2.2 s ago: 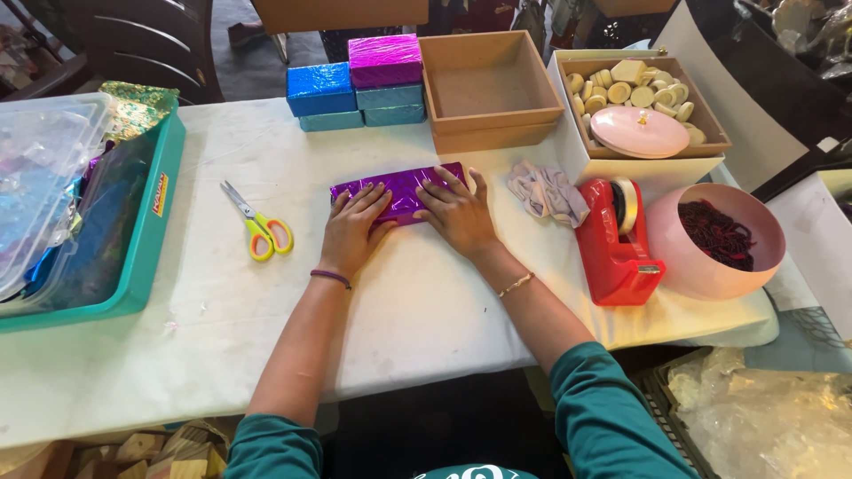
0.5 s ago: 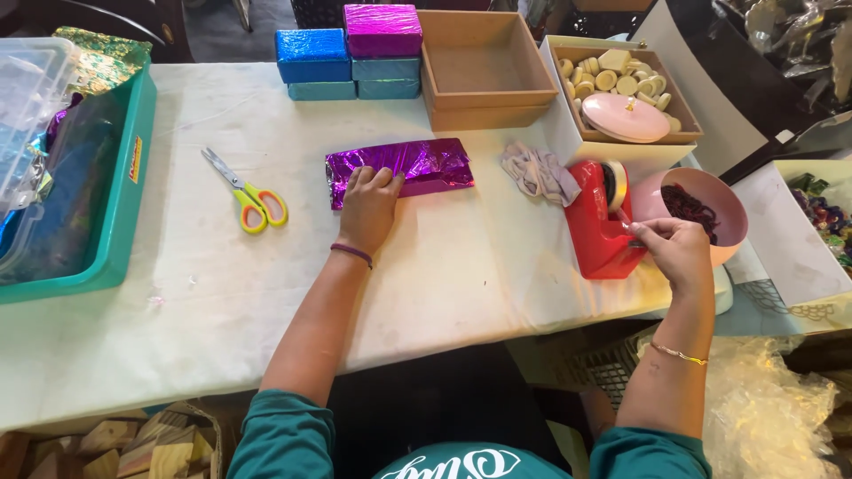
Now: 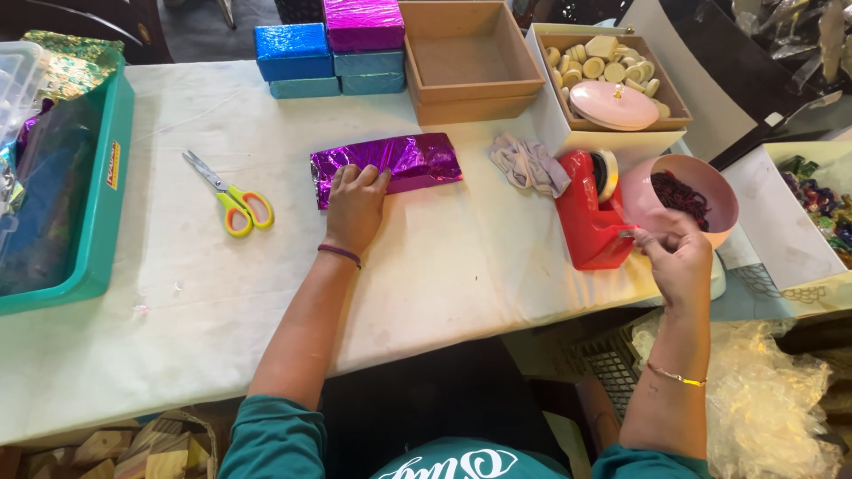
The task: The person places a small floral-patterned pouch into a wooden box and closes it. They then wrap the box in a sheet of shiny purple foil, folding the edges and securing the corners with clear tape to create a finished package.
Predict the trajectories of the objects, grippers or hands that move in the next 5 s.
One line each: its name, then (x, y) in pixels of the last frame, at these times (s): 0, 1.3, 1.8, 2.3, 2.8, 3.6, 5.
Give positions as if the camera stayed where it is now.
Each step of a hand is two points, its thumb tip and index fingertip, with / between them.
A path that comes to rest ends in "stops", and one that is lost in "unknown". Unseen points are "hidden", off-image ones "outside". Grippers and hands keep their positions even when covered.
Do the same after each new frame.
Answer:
piece of clear tape: (631, 234) (416, 175) (410, 174) (402, 173) (407, 167) (404, 172) hidden
left hand: (381, 188)/(389, 172) (382, 189)/(389, 172) (382, 189)/(389, 174) (383, 188)/(390, 173) (380, 188)/(390, 173) (380, 187)/(390, 172) (379, 172)/(348, 110)
right hand: (639, 229)/(640, 225) (416, 175)/(434, 148) (412, 176)/(412, 173) (403, 173)/(427, 138) (406, 162)/(439, 146) (403, 170)/(433, 171) (412, 183)/(405, 167)

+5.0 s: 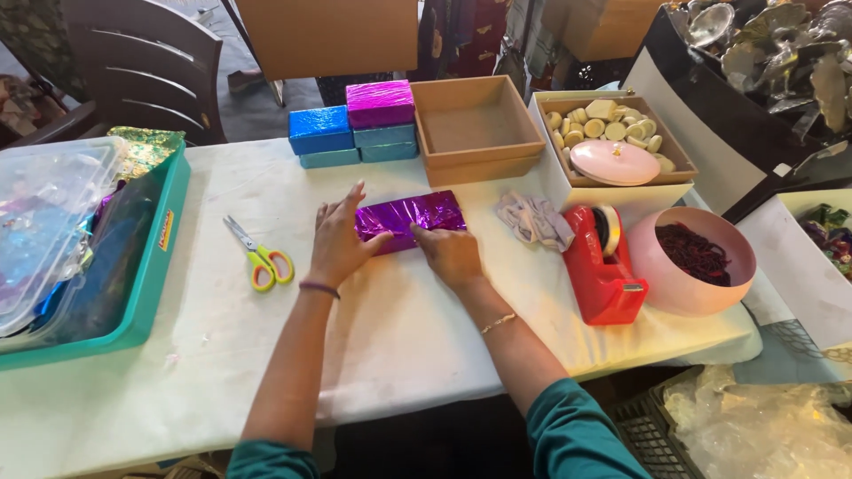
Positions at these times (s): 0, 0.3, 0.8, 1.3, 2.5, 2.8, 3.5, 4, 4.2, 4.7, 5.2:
purple foil-wrapped box: (409, 221) (407, 220) (426, 196) (436, 199) (483, 192) (471, 204) (440, 218) (412, 204) (410, 200) (397, 212) (397, 218)
left hand: (387, 231)/(358, 178) (391, 262)/(392, 177) (420, 231)/(412, 188) (424, 228)/(365, 172) (395, 229)/(403, 217) (426, 255)/(414, 193) (439, 258)/(416, 200) (434, 233)/(387, 198) (430, 228)/(375, 190) (391, 210)/(373, 176) (395, 210)/(387, 192)
right hand: (418, 240)/(412, 226) (416, 245)/(419, 230) (434, 218)/(437, 208) (445, 218)/(447, 202) (506, 201)/(501, 185) (483, 224)/(496, 190) (450, 221)/(449, 199) (430, 224)/(430, 193) (425, 224)/(420, 210) (416, 239)/(416, 210) (415, 245)/(419, 218)

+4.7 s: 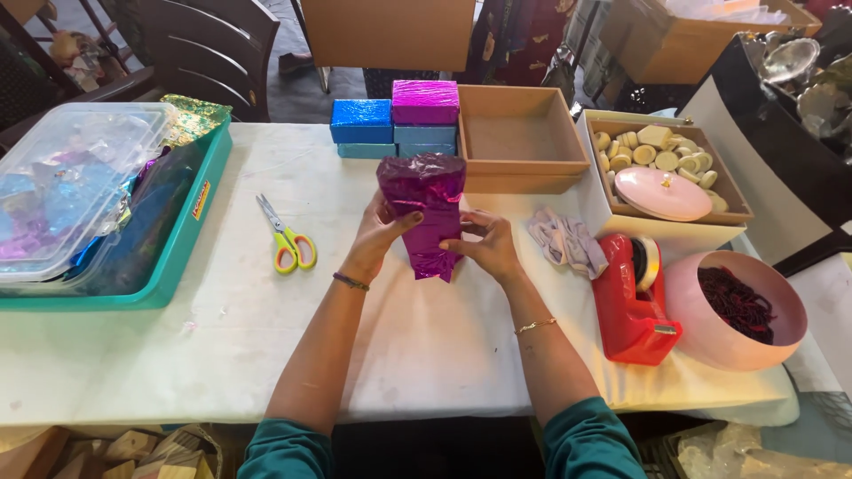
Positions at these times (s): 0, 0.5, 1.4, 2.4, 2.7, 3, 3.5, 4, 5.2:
purple foil-wrapped box: (427, 217) (426, 222) (438, 223) stops
left hand: (421, 214)/(408, 177) (426, 214)/(420, 195) (436, 209)/(434, 196) (425, 203)/(432, 199) (438, 215)/(428, 197) (407, 204)/(421, 184) (432, 211)/(431, 191) (433, 213)/(428, 190) (433, 212)/(424, 189)
right hand: (442, 246)/(446, 216) (440, 251)/(448, 225) (445, 217)/(451, 202) (442, 207)/(448, 204) (447, 201)/(451, 197) (447, 202)/(452, 197) (452, 202)/(458, 181) (459, 181)/(432, 174) (433, 186)/(468, 122)

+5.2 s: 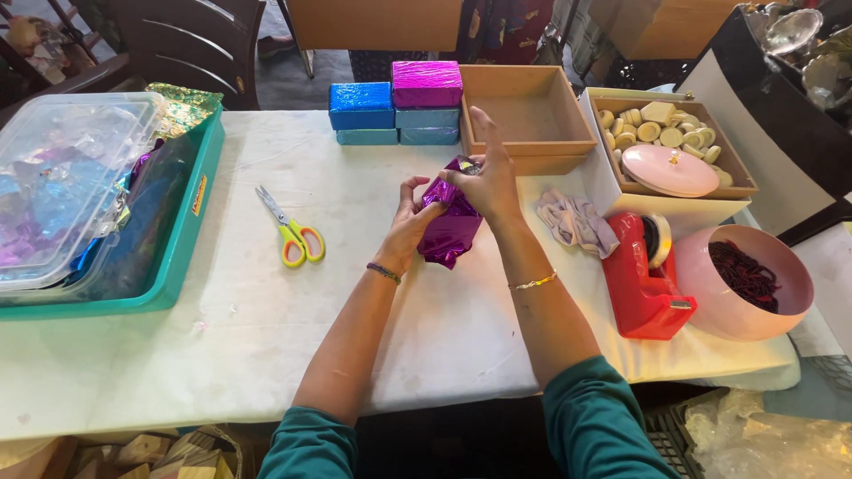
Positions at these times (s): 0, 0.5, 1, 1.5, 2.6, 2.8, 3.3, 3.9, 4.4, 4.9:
left hand: (439, 203)/(427, 179) (442, 206)/(427, 178) (441, 203)/(425, 178) (442, 201)/(430, 181) (443, 197)/(433, 181) (447, 200)/(435, 180) (447, 203)/(446, 188) (447, 210)/(439, 167) (428, 205)/(436, 175) (455, 212)/(442, 169)
right hand: (439, 176)/(474, 108) (492, 143)/(546, 95) (458, 194)/(523, 124) (462, 191)/(484, 163) (463, 204)/(461, 198) (473, 192)/(484, 156) (459, 205)/(452, 180) (453, 204)/(453, 172) (452, 199)/(458, 165) (450, 201)/(458, 161)

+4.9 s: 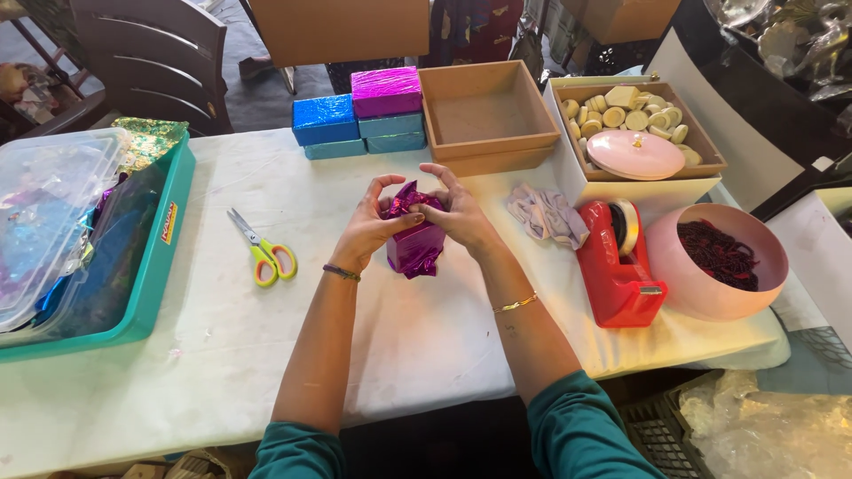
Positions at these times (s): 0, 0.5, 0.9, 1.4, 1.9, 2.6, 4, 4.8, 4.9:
left hand: (419, 218)/(405, 177) (408, 181)/(399, 185) (408, 209)/(406, 197) (401, 208)/(405, 196) (397, 199)/(398, 196) (398, 199)/(401, 195) (400, 210)/(402, 200) (404, 228)/(400, 203) (408, 228)/(405, 213)
right hand: (415, 208)/(420, 168) (407, 211)/(417, 170) (412, 207)/(412, 196) (412, 206)/(412, 199) (410, 207)/(416, 180) (428, 187)/(422, 183) (420, 233)/(414, 200) (423, 227)/(414, 209) (423, 225)/(417, 206)

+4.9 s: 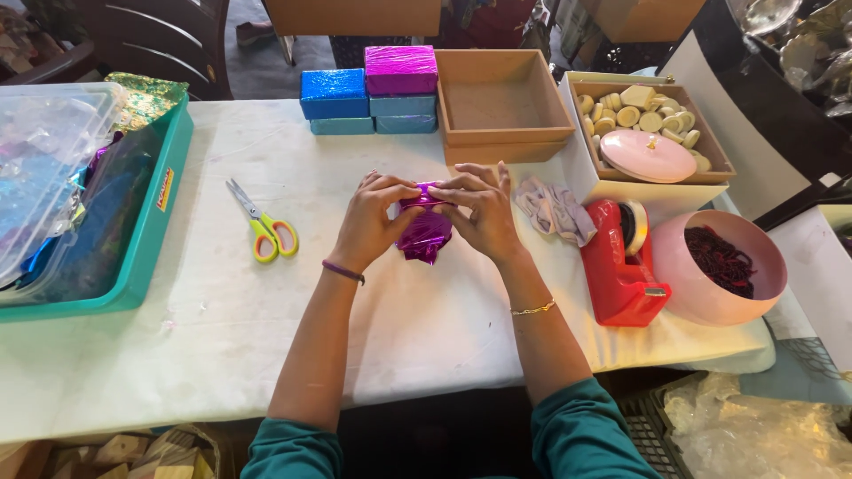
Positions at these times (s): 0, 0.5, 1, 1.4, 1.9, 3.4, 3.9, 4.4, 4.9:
piece of clear tape: hidden hidden hidden (649, 261) (657, 291) (429, 190) (428, 192) (423, 188) hidden
left hand: (420, 213)/(417, 196) (421, 213)/(417, 203) (422, 227)/(413, 207) (418, 227)/(414, 206) (419, 229)/(415, 204) (404, 233)/(411, 207) (401, 233)/(413, 206) (403, 234)/(413, 204) (418, 222)/(405, 191)
right hand: (434, 210)/(430, 190) (435, 209)/(433, 193) (649, 262)/(657, 265) (657, 262)/(660, 266) (657, 299)/(684, 281) (433, 188)/(443, 160) (432, 197)/(466, 189) (425, 188)/(464, 197) (430, 227)/(434, 178)

